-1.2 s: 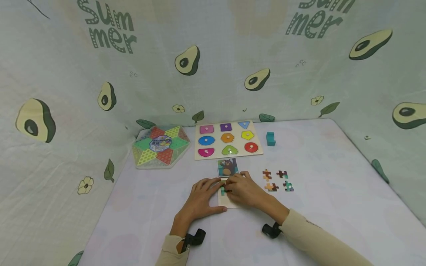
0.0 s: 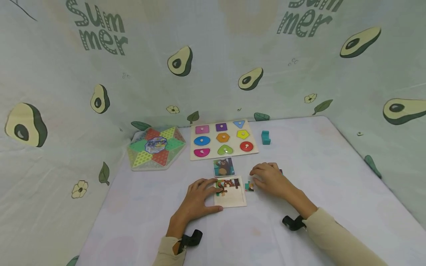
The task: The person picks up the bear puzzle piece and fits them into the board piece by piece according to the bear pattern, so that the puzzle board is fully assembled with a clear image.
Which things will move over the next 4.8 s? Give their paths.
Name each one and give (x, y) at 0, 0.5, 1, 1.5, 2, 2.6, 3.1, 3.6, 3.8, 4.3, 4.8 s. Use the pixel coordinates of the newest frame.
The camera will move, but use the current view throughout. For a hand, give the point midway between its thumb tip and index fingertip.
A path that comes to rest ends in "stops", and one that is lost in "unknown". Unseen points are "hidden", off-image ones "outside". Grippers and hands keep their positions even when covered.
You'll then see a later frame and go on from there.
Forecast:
orange and brown bear chest jigsaw piece: (262, 173) (262, 173) (263, 174) (263, 173) (260, 171) (257, 174) (251, 177) (246, 181) (244, 182) (239, 186) (233, 188)
right hand: (254, 180) (267, 175) (267, 175) (265, 174) (264, 173) (260, 177) (254, 181) (249, 184) (248, 185) (242, 189) (236, 191)

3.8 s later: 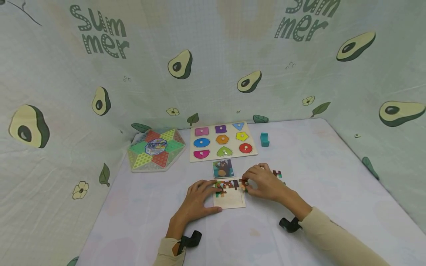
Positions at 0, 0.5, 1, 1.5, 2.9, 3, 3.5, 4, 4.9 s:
orange and brown bear chest jigsaw piece: (243, 183) (238, 187) (232, 189) (229, 190) stops
right hand: (247, 185) (240, 190) (235, 191) (230, 192) (230, 195) (233, 193) (262, 177) (279, 176) (282, 174)

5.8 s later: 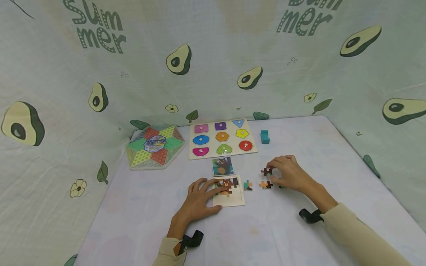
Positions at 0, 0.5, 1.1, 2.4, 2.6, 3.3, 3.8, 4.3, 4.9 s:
dark brown and teal jigsaw piece: (267, 171) (260, 175) (251, 180) (240, 185) (238, 186) (236, 189) stops
left hand: (224, 200) (224, 200) (224, 200) (225, 199) (225, 199) (224, 199) (228, 199) (234, 198) (229, 197)
right hand: (272, 174) (264, 179) (256, 183) (242, 190) (241, 190) (238, 193) (239, 194) (248, 185) (252, 190)

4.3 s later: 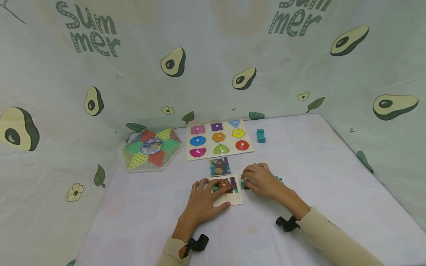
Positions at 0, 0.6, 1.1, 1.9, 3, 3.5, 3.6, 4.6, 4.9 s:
teal and peach corner jigsaw piece: (244, 185) (244, 185) (244, 184) (237, 186) (218, 193) (218, 195) (218, 195) stops
left hand: (231, 197) (226, 197) (221, 199) unknown
right hand: (245, 184) (249, 189) (249, 187) (240, 190) (225, 197) (222, 199) (222, 199) (223, 198) (239, 188)

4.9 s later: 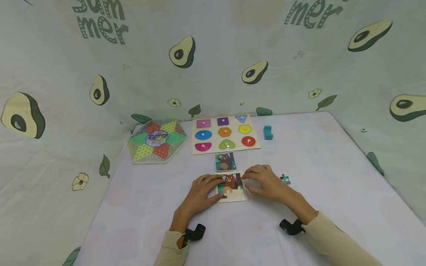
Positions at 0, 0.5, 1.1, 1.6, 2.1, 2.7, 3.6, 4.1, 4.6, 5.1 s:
peach and brown bear belly jigsaw piece: (269, 181) (270, 180) (270, 181) (269, 182) (266, 182) (262, 183) (253, 187) (247, 189) (241, 190) (236, 193)
right hand: (246, 186) (270, 183) (274, 183) (274, 186) (271, 185) (266, 187) (256, 190) (251, 192) (245, 194) (240, 196)

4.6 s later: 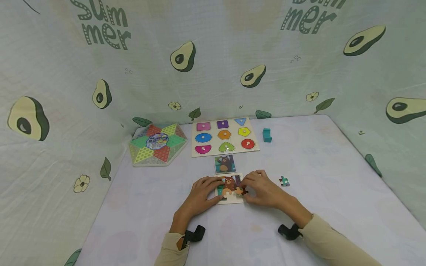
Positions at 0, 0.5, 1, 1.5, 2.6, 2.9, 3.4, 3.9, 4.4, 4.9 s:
peach and brown bear belly jigsaw piece: (240, 191) (235, 194) (232, 195) stops
right hand: (244, 195) (239, 197) (234, 196) (232, 200) (234, 197) (251, 188) (278, 181) (288, 183) (289, 183) (285, 184)

